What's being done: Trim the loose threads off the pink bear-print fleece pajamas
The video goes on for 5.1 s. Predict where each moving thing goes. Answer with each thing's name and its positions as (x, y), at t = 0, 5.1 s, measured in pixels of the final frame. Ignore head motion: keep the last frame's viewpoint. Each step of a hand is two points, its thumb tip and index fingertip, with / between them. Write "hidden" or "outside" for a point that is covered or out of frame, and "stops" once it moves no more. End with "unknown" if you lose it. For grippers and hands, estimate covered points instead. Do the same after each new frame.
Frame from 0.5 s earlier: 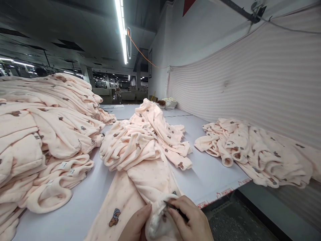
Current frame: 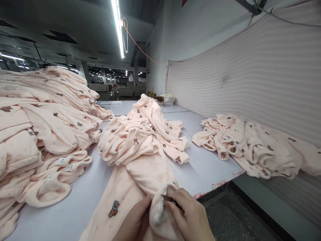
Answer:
left hand: (153, 193)/(162, 190) (151, 199)/(157, 195)

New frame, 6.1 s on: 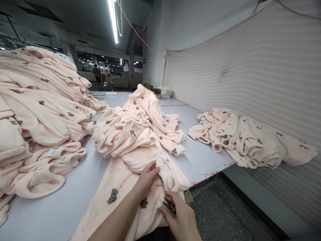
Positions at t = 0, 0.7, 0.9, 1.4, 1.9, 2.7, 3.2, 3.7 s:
black thread snips: (170, 206) (217, 182) (193, 216) (124, 237) (153, 193) (131, 198) (150, 182) (138, 188)
pink bear-print fleece pajamas: (160, 189) (156, 186) (156, 187) (142, 197) (134, 195) (130, 186) (136, 183) (133, 183)
left hand: (161, 167)/(163, 160) (159, 162)/(160, 156) (159, 162)/(160, 156) (95, 181)/(104, 175) (119, 205)/(117, 208) (119, 204)/(124, 201) unknown
right hand: (164, 206)/(164, 195) (199, 176)/(198, 183) (188, 201)/(190, 213) (123, 239)/(123, 234) (149, 193)/(149, 193) (133, 202)/(129, 193) (151, 185)/(145, 183) (140, 190)/(136, 185)

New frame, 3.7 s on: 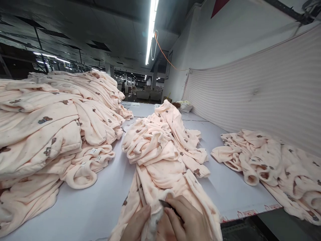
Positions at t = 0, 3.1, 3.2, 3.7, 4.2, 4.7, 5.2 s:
black thread snips: (168, 207) (177, 203) (172, 194) (177, 204) (173, 209) (173, 207) (176, 211)
left hand: (151, 204)/(161, 198) (158, 214)/(164, 216) (155, 207)/(165, 206) (156, 200)/(164, 195) (159, 199)/(167, 195) (162, 200)/(167, 198) (162, 200)/(164, 207)
right hand: (170, 210)/(165, 203) (178, 206)/(173, 204) (176, 197)/(173, 197) (171, 202)/(166, 200) (172, 211)/(167, 204) (174, 211)/(169, 206) (174, 212)/(170, 204)

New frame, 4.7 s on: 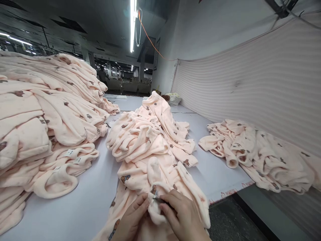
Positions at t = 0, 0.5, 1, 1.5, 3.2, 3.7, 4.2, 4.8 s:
black thread snips: (164, 203) (166, 206) (174, 202) (195, 205) (178, 169) (187, 198) (168, 189) (165, 198)
pink bear-print fleece pajamas: (156, 195) (159, 194) (162, 195) (167, 200) (156, 186) (166, 190) (158, 190) (157, 190)
left hand: (151, 198)/(156, 195) (152, 198)/(154, 204) (156, 200)/(157, 206) (157, 183)/(152, 194) unknown
right hand: (164, 206)/(159, 202) (164, 208)/(160, 200) (171, 199)/(166, 201) (179, 200)/(181, 206) (172, 167)/(173, 179) (171, 203)/(169, 205) (166, 191)/(163, 191) (156, 196)/(158, 206)

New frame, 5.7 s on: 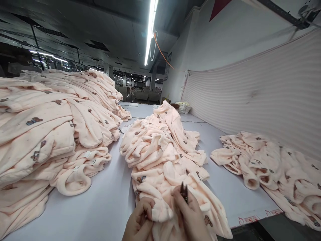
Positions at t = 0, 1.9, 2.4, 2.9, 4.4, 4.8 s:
black thread snips: (184, 192) outside outside (162, 227) (169, 198) (167, 209)
pink bear-print fleece pajamas: (168, 202) (179, 207) (176, 203) (172, 197) (167, 203) (166, 202)
left hand: (154, 213)/(151, 220) (164, 175)/(166, 172) unknown
right hand: (173, 192)/(173, 201) outside unknown

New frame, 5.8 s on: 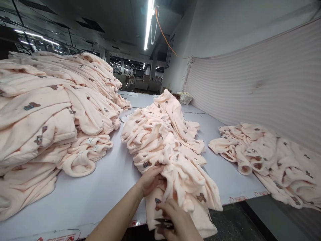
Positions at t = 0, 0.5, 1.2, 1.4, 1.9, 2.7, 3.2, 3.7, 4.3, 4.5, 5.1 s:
black thread snips: (165, 224) (167, 184) (162, 183) (165, 182) (169, 171) (165, 176) (164, 180) (164, 186) (163, 182) (168, 176) (181, 186)
pink bear-print fleece pajamas: (178, 187) (174, 181) (168, 176) (167, 176) (165, 176) (163, 174) (165, 176) (167, 176) (168, 175) (165, 178) (172, 180)
left hand: (166, 164)/(170, 167) (166, 206)/(163, 194) (150, 184)/(153, 185) (149, 184)/(152, 184) (148, 176)/(155, 176) (148, 173)/(152, 175) (153, 178)/(156, 174) (152, 178)/(157, 173) (155, 177)/(160, 173) (153, 176)/(159, 173) (160, 166)/(165, 162)
right hand: (164, 230)/(156, 208) (162, 183)/(164, 190) (166, 185)/(162, 185) (166, 187)/(162, 179) (166, 171)/(169, 173) (162, 176)/(161, 176) (163, 182)/(160, 178) (162, 187)/(159, 180) (159, 186)/(156, 174) (161, 176)/(161, 183) (175, 184)/(173, 182)

